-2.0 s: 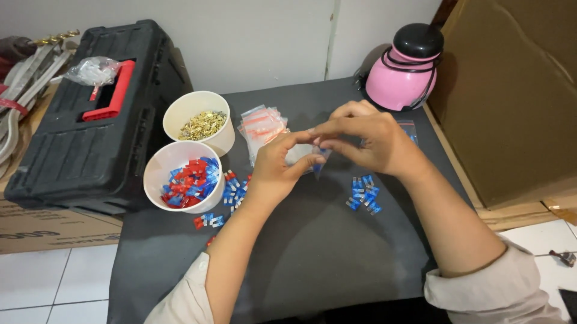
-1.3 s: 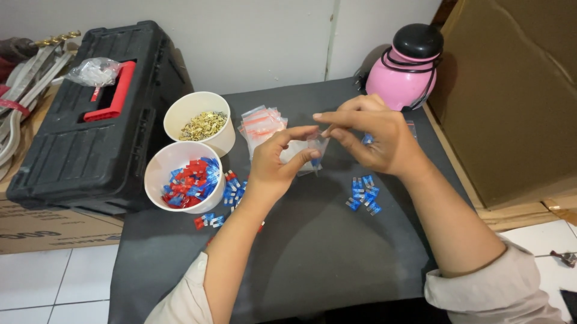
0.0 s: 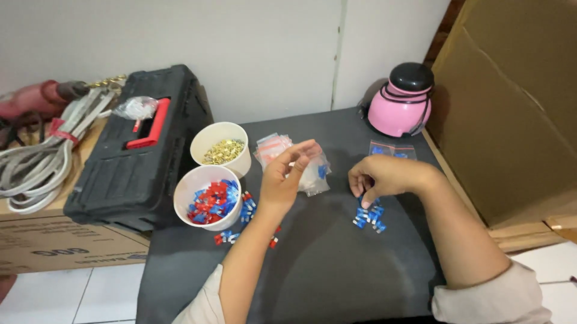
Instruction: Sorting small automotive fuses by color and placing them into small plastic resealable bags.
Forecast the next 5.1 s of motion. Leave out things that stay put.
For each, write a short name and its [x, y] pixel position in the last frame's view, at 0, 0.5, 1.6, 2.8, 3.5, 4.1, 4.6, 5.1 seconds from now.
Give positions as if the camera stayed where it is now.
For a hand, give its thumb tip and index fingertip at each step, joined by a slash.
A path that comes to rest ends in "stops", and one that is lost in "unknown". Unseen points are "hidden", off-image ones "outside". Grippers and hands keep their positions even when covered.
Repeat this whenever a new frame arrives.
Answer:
small clear zip bag: [319, 164] [318, 167] [311, 164] [313, 164] [315, 165] [319, 168] [319, 176] [317, 169]
blue blade fuse: [362, 201] [333, 145] [311, 150] hidden hidden hidden hidden hidden
blue blade fuse: [362, 213] [362, 213] [362, 213] [362, 213] [359, 213] [325, 149] [318, 162] hidden
left hand: [309, 155]/[313, 140] [319, 164]/[317, 149] [314, 161]/[307, 141] [308, 157]/[315, 141] [306, 159]/[314, 142] [317, 162]/[319, 149] [324, 167]/[318, 157] [325, 169]/[316, 150]
right hand: [363, 207]/[359, 197] [338, 144]/[336, 138] [318, 144]/[317, 147] [334, 179]/[334, 173] [355, 213]/[351, 208] [331, 148]/[330, 144] [324, 157]/[322, 157] [366, 195]/[357, 182]

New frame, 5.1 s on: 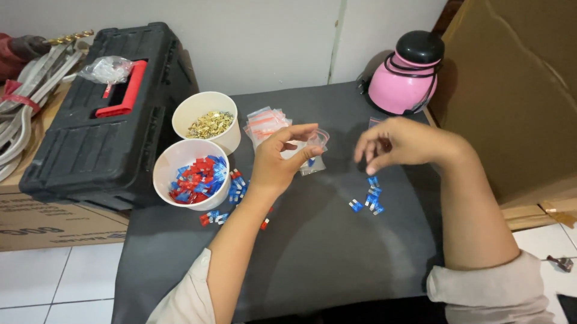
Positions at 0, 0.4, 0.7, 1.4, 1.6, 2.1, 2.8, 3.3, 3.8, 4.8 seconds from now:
blue blade fuse: [372, 181] [365, 180] [335, 138] [323, 140] hidden hidden hidden hidden hidden hidden
blue blade fuse: [355, 205] [355, 205] [355, 205] [355, 205] [355, 205] [348, 199] [333, 125] hidden hidden hidden
blue blade fuse: [374, 191] [374, 191] [374, 191] [374, 191] [374, 191] [374, 191] [374, 191] [374, 191] [365, 181] hidden
left hand: [323, 148]/[314, 127] [328, 153]/[324, 130] [324, 147]/[319, 128] [328, 154]/[323, 130] [326, 153]/[323, 131] [313, 137]/[320, 126] [321, 147]/[317, 124] stops
right hand: [366, 176]/[357, 163] [370, 184]/[369, 175] [343, 140]/[340, 131] [331, 135]/[326, 132] [336, 129]/[334, 127] [350, 207]/[343, 195] [338, 126]/[335, 122] [337, 143]/[335, 138] [365, 189]/[361, 179] [329, 134]/[319, 130]

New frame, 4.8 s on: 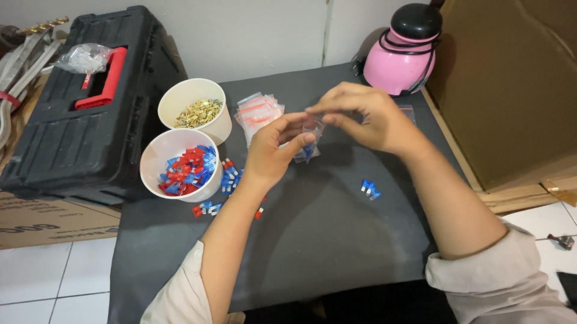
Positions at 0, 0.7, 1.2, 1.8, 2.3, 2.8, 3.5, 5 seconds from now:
small clear zip bag: [310, 139] [308, 136] [311, 137] [312, 146] [308, 131] [299, 124] [317, 142] [312, 119]
blue blade fuse: [367, 186] [344, 175] [328, 149] [318, 133] hidden hidden hidden hidden
blue blade fuse: [373, 194] [373, 194] [373, 194] [373, 194] [371, 194] [346, 175] [327, 116] hidden
left hand: [316, 136]/[309, 115] [308, 125]/[311, 111] [316, 132]/[314, 113] [322, 137]/[319, 119] [305, 123]/[307, 106] [278, 107]/[292, 92] [313, 130]/[318, 116] [311, 139]/[304, 117]
right hand: [319, 118]/[309, 114] [343, 178]/[346, 166] [335, 151]/[330, 143] [327, 127]/[320, 128] [372, 197]/[363, 179] [350, 187]/[346, 171] [331, 114]/[327, 100] [319, 119]/[323, 81]

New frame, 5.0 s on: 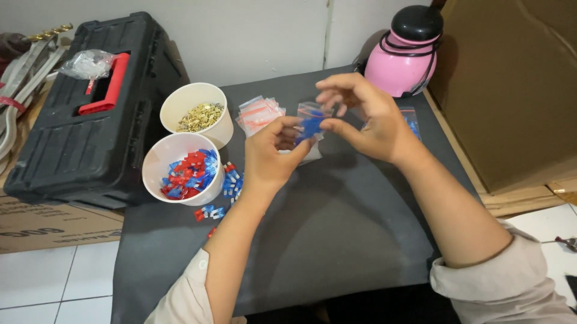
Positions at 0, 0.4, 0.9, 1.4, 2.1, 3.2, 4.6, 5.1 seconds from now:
small clear zip bag: [311, 122] [314, 120] [323, 114] [312, 124] [312, 127] [300, 130] stops
left hand: [311, 142]/[303, 121] [325, 146]/[310, 122] [319, 136]/[304, 107] [318, 138]/[308, 122] [319, 143]/[312, 126] [292, 120]/[295, 122] [302, 126]/[293, 100] [300, 121]/[298, 125]
right hand: [318, 122]/[321, 84] [328, 106]/[343, 81] [344, 90]/[357, 62] [329, 105]/[332, 80] [315, 124]/[316, 103] [307, 139]/[314, 89] [312, 112]/[313, 108] [310, 118]/[315, 119]

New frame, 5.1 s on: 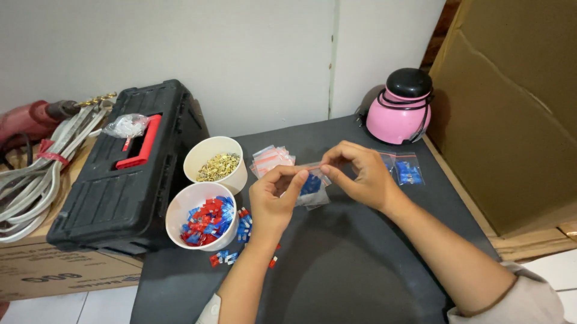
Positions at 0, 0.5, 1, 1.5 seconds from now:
small clear zip bag: [310, 179] [315, 188] [316, 187] [322, 184]
left hand: [307, 169]/[306, 172] [308, 176]/[308, 176] [313, 178]/[311, 178] [317, 179]/[318, 173]
right hand: [317, 166]/[321, 167] [321, 173]/[324, 172] [319, 176]/[321, 178] [329, 170]/[331, 173]

